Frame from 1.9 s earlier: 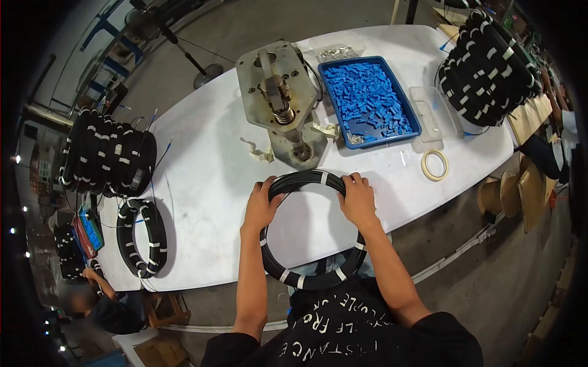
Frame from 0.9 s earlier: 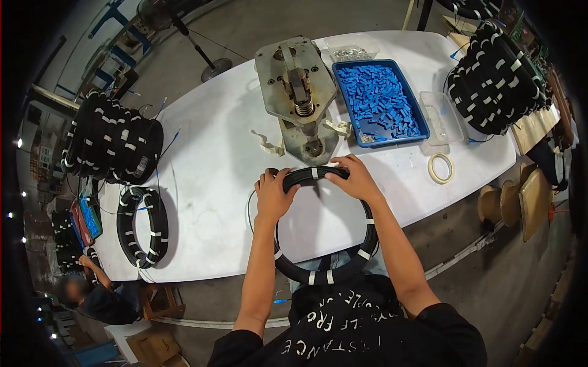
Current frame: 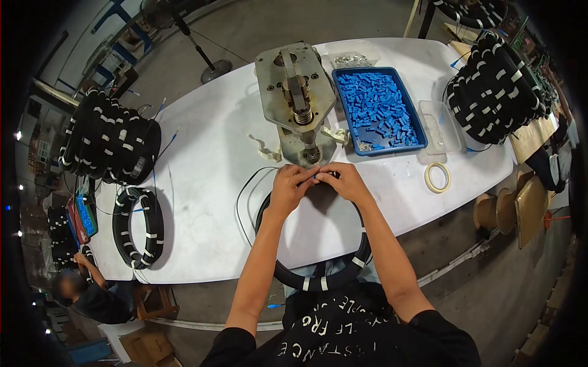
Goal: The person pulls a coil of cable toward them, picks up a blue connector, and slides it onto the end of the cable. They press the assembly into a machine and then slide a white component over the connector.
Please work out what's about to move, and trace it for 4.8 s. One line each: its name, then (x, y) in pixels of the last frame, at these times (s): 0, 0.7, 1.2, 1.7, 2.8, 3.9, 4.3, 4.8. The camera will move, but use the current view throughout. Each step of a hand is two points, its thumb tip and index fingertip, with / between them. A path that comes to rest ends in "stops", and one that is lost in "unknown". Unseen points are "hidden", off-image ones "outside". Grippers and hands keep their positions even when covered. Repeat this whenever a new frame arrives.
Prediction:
left hand: (314, 181)/(316, 169) (305, 172)/(301, 171) (296, 158)/(294, 161) (299, 156)/(293, 165) stops
right hand: (320, 176)/(318, 172) (323, 166)/(326, 166) (321, 153)/(322, 155) stops

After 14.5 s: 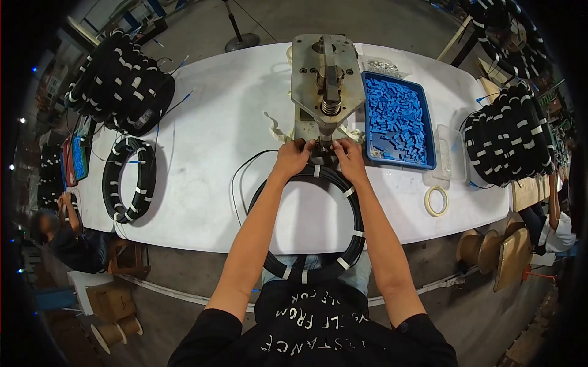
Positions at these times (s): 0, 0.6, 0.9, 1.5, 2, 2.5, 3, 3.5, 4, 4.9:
left hand: (313, 140)/(306, 150) (314, 140)/(305, 152) (313, 140)/(306, 151) (308, 148)/(307, 142) stops

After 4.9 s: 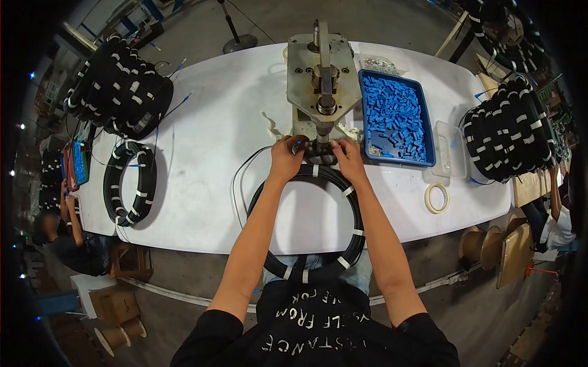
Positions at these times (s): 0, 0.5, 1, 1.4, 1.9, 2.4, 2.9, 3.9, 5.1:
coil of black cable with white tape bands: (307, 224) (306, 224) (312, 226) (327, 227) (370, 215) (385, 197) (384, 192) stops
left hand: (303, 145)/(304, 140) (307, 146)/(306, 142) (322, 163)/(319, 159) (343, 164)/(340, 161) (385, 165)/(381, 162) (405, 166)/(408, 158) (393, 147)/(392, 149) (388, 142)/(391, 141) (386, 141)/(389, 139)
right hand: (333, 145)/(333, 144) (332, 143)/(331, 143) (348, 168)/(349, 167) (368, 170)/(369, 168) (408, 165)/(407, 163) (411, 165)/(409, 165) (416, 146)/(417, 145) (398, 144)/(404, 134) (398, 141)/(402, 133)

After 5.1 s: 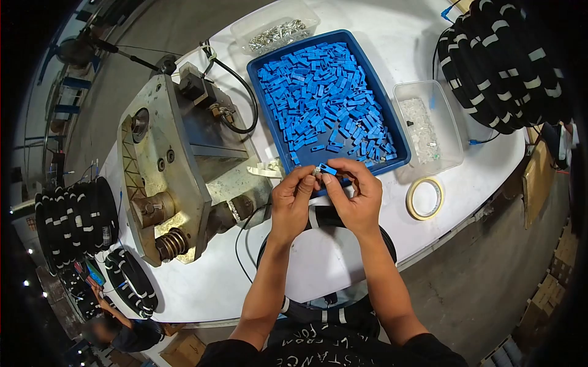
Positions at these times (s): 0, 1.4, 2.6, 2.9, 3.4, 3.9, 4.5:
blue connector housing: (328, 170) (328, 167) (333, 188) (338, 183) (331, 174) (328, 170) (327, 169)
left hand: (311, 178)/(318, 168) (316, 179)/(323, 171) (318, 184)/(322, 180) (319, 180)/(323, 175) (321, 180)/(322, 173) (322, 181)/(319, 180) (321, 181)/(321, 181)
right hand: (327, 177)/(329, 160) (332, 177)/(334, 154) (323, 193)/(333, 180) (323, 196)/(338, 180) (321, 184)/(329, 170) (330, 172)/(331, 165) (328, 172)/(330, 167)

